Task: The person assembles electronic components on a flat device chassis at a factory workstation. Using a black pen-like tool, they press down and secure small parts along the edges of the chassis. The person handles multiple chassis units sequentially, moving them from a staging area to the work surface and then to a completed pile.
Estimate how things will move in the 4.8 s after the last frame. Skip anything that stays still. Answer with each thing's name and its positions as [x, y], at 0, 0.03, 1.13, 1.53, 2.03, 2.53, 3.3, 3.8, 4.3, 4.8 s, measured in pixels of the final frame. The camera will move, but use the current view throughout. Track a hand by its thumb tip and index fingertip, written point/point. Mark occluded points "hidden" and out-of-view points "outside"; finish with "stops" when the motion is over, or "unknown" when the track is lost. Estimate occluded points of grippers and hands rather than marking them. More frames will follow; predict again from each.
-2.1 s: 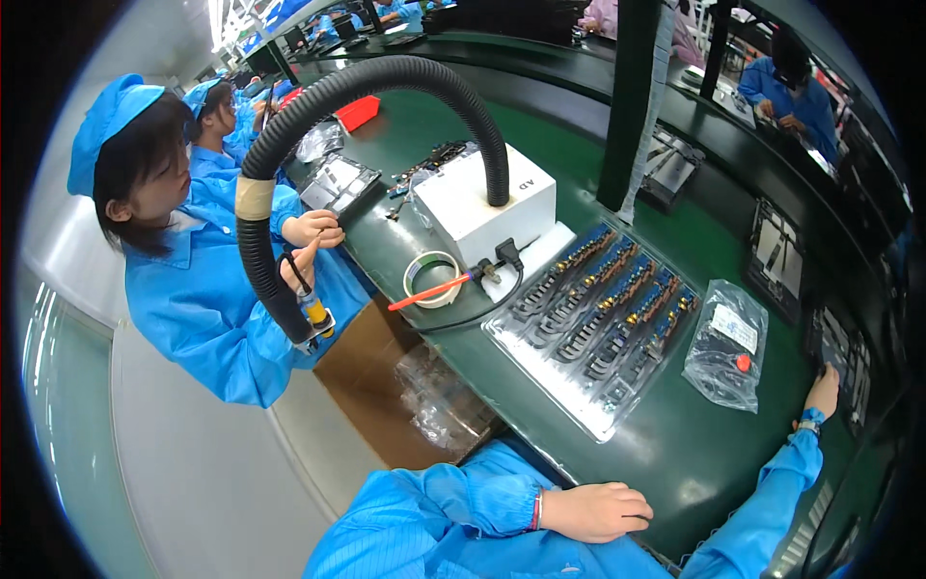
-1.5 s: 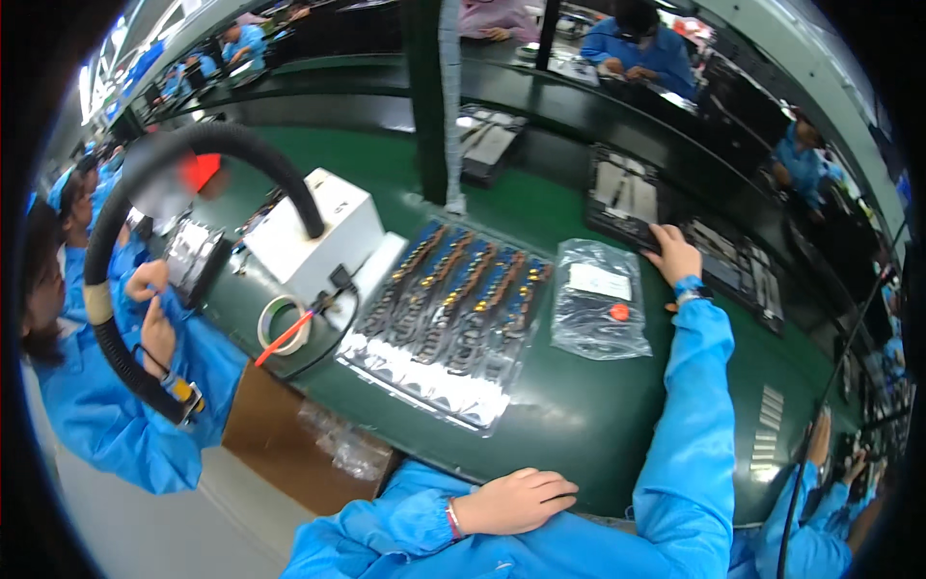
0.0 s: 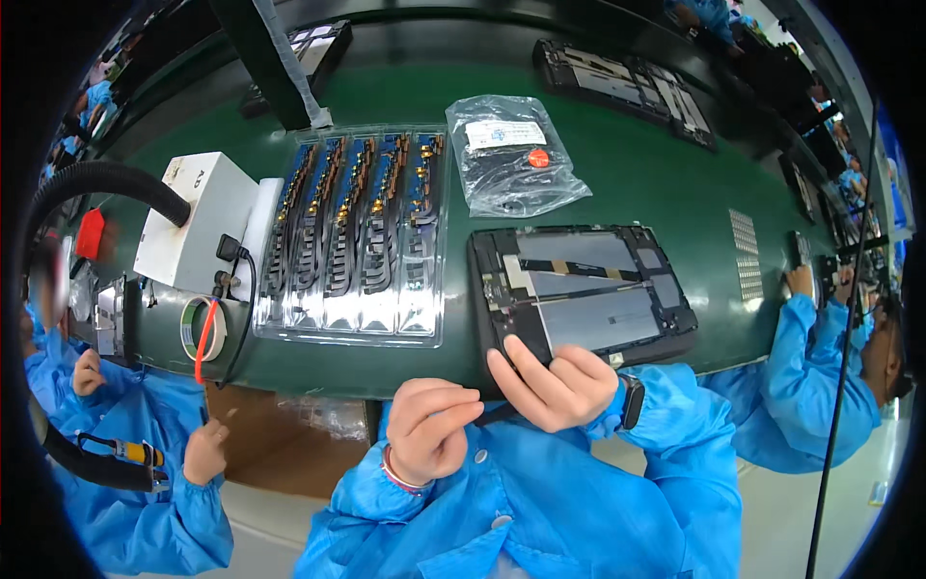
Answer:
black tablet chassis with silver panels: [582, 291] [581, 291] [556, 300] stops
black pen-like tweezers: [495, 410] [494, 409] [554, 202] [550, 199] [613, 225] [340, 502] [374, 529] [629, 209] [613, 244] [626, 242]
left hand: [459, 414]/[481, 405] [453, 413]/[476, 405] [527, 386]/[536, 359] [526, 387]/[536, 360] [528, 386]/[538, 349] [252, 443]/[258, 407] [214, 462]/[201, 436] [554, 269]/[553, 230] [551, 272]/[557, 230] [547, 273]/[548, 226]
right hand: [531, 373]/[507, 355] [525, 371]/[501, 352] [526, 209]/[519, 190] [522, 208]/[516, 194] [580, 233]/[570, 215] [301, 488]/[277, 483] [313, 514]/[283, 502] [598, 215]/[589, 208] [584, 248]/[579, 232] [591, 245]/[586, 232]

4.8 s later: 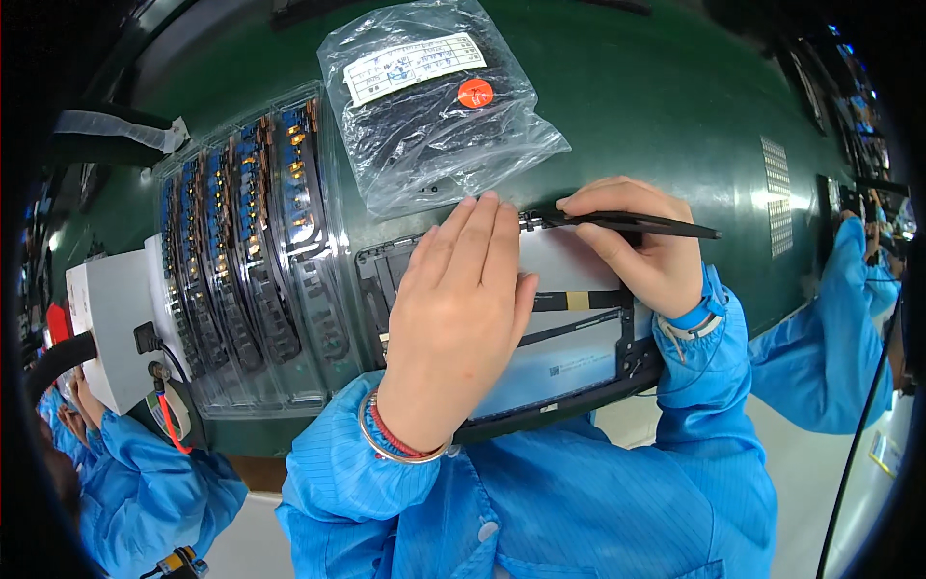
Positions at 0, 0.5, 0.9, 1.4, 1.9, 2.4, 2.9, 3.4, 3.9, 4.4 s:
black pen-like tweezers: [637, 223] [741, 233] [674, 369] [683, 372] [635, 413] [617, 438] [587, 421] [529, 491] [512, 485] [485, 469]
black flex cable with small blue circuit board: hidden hidden hidden hidden [315, 134] [361, 475] [474, 414] [482, 416] [424, 460] [393, 453]
left hand: [514, 277]/[507, 208] [503, 306]/[501, 234] [417, 436]/[392, 405] [372, 418]/[367, 395] [297, 119]/[303, 106] [300, 515]/[315, 553] [477, 502]/[478, 511] [443, 461]/[449, 475] [268, 495]/[259, 508] [292, 441]/[292, 441]
right hand: [581, 227]/[571, 206] [676, 211]/[661, 203] [635, 381]/[672, 303] [658, 360]/[687, 315] [610, 384]/[616, 369] [538, 449]/[500, 430] [481, 426]/[469, 397] [478, 446]/[475, 436] [465, 464]/[442, 460] [423, 467]/[402, 455]

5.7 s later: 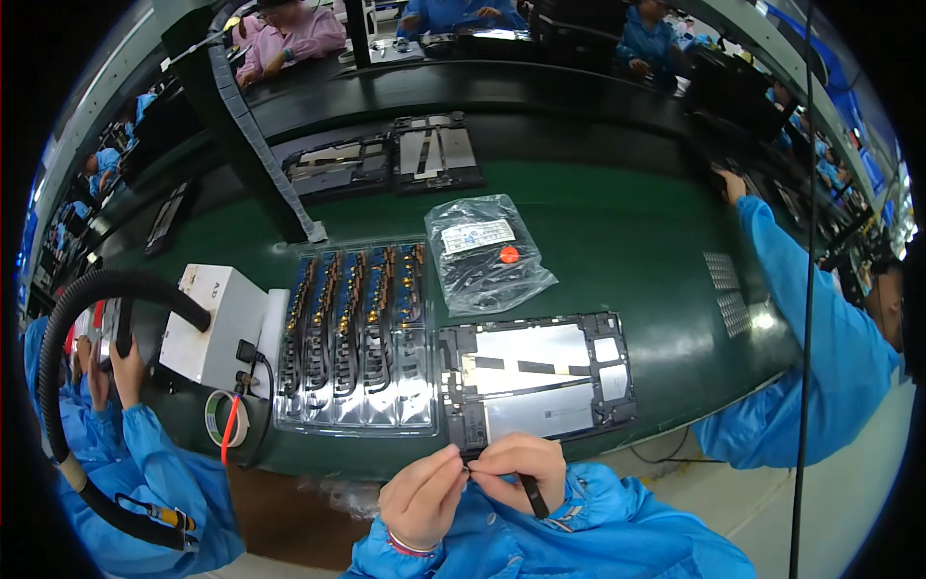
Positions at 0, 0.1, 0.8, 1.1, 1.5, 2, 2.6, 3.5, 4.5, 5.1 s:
black pen-like tweezers: [532, 494] [527, 504] [548, 496] [586, 491] [650, 460] [563, 340] [555, 358] [641, 323] [651, 318] [642, 322]
black flex cable with small blue circuit board: [467, 465] [463, 462] [471, 472] [506, 461] [524, 390] [540, 318] [540, 323] [579, 313] [590, 321] [594, 322]
left hand: [460, 470]/[457, 455] [457, 468]/[451, 460] [382, 457]/[390, 449] [394, 359]/[396, 353] [405, 394]/[406, 347] [517, 329]/[525, 316] [522, 328]/[530, 300] [523, 347]/[543, 307] [522, 351]/[535, 331] [536, 360]/[540, 350]
right hand: [473, 478]/[471, 466] [470, 477]/[468, 466] [488, 485]/[479, 470] [521, 480]/[514, 465] [591, 434]/[587, 425] [558, 319]/[554, 312] [559, 340]/[548, 325] [629, 315]/[623, 299] [619, 324]/[621, 309] [617, 326]/[618, 311]

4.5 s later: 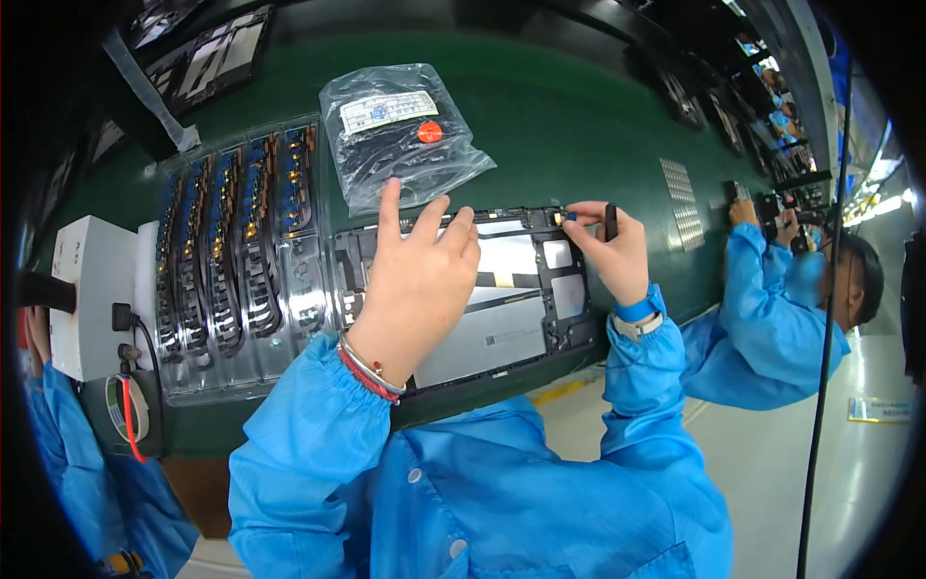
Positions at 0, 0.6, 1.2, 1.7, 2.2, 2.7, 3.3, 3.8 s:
black tablet chassis with silver panels: [472, 301] [472, 301] [472, 301] [465, 329] [471, 305] [511, 340] [570, 350] [452, 315]
black pen-like tweezers: [611, 223] [598, 226] [509, 256] [505, 274] [573, 267] [706, 220] [662, 213] [511, 254]
black flex cable with small blue circuit board: [538, 220] [545, 223] [482, 227] hidden hidden hidden hidden hidden
left hand: [449, 259]/[465, 231] [467, 269]/[472, 256] [503, 477]/[531, 449] [452, 412]/[475, 383] [525, 386]/[519, 347] [522, 414]/[581, 391] [571, 388]/[579, 325] [520, 366]/[521, 337]
right hand: [571, 226]/[571, 208] [568, 228]/[569, 210] [521, 241]/[490, 214] [506, 260]/[485, 249] [571, 243]/[530, 197] [541, 267]/[556, 185] [593, 195]/[550, 127] [527, 254]/[491, 223]

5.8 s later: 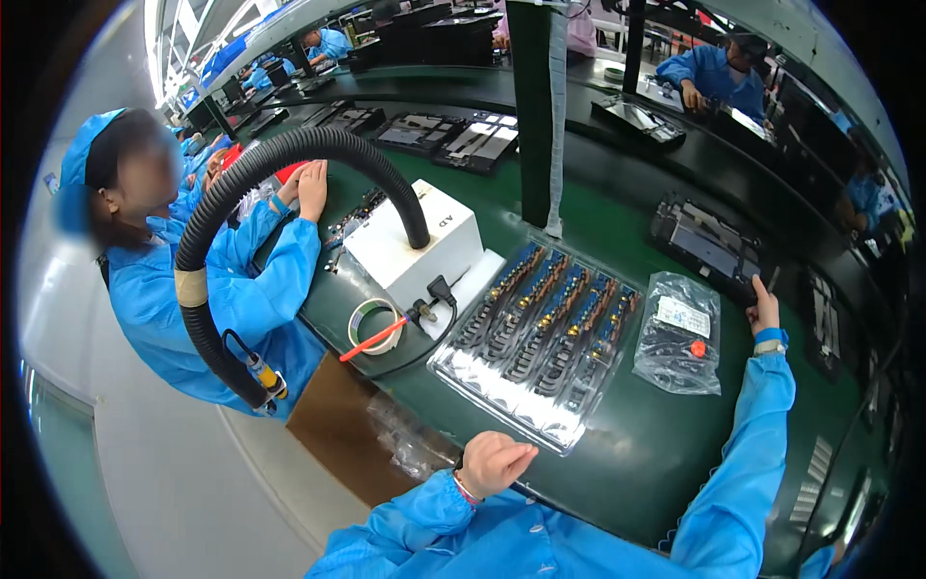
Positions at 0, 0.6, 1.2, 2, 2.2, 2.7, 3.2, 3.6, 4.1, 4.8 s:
black tablet chassis with silver panels: [709, 248] [686, 222] stops
black tablet chassis with silver panels: [822, 321] [822, 321] [822, 321] [822, 321] [822, 321] [822, 321] [791, 293] [796, 287] [764, 426] [697, 468]
black pen-like tweezers: [771, 281] [790, 350] [728, 413] [617, 488] [622, 484] [616, 479] hidden hidden hidden [774, 463]
left hand: [536, 452]/[526, 449] [564, 478]/[577, 462] [648, 489]/[678, 469] [636, 491]/[668, 473] [641, 489]/[667, 466] [631, 482]/[657, 425] [622, 484]/[654, 420] [621, 490]/[661, 436] [618, 490]/[664, 462] [634, 558]/[654, 547]
right hand: [756, 275]/[754, 287] [777, 350]/[781, 332] [623, 488]/[619, 470] [616, 493]/[609, 475] [617, 492]/[611, 472] [621, 487]/[614, 473] [791, 325]/[789, 327] [799, 304]/[798, 319] [743, 490]/[732, 498] [766, 460]/[767, 467]

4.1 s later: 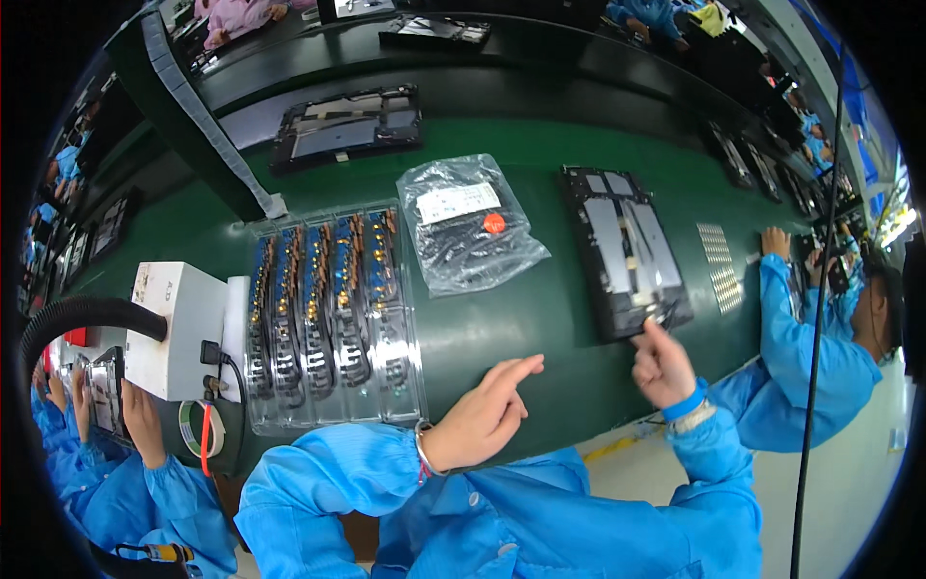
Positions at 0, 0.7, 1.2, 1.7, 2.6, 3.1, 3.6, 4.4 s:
black tablet chassis with silver panels: [627, 250] [579, 333] [526, 364] [511, 373] stops
black pen-like tweezers: hidden [663, 275] [642, 359] [547, 244] [557, 257] [566, 249] [682, 363] [522, 449]
left hand: [510, 411]/[535, 357] [585, 451]/[595, 430] [481, 458]/[498, 438] [486, 319]/[461, 286] [489, 325]/[464, 295] [487, 324]/[466, 292] [481, 318]/[465, 292] [384, 511]/[387, 489]
right hand: [648, 320]/[640, 333] [651, 278]/[658, 281] [638, 362]/[636, 349] [508, 259]/[508, 257] [536, 265]/[530, 248] [548, 261]/[542, 243] [656, 366]/[660, 347] [501, 462]/[500, 443]

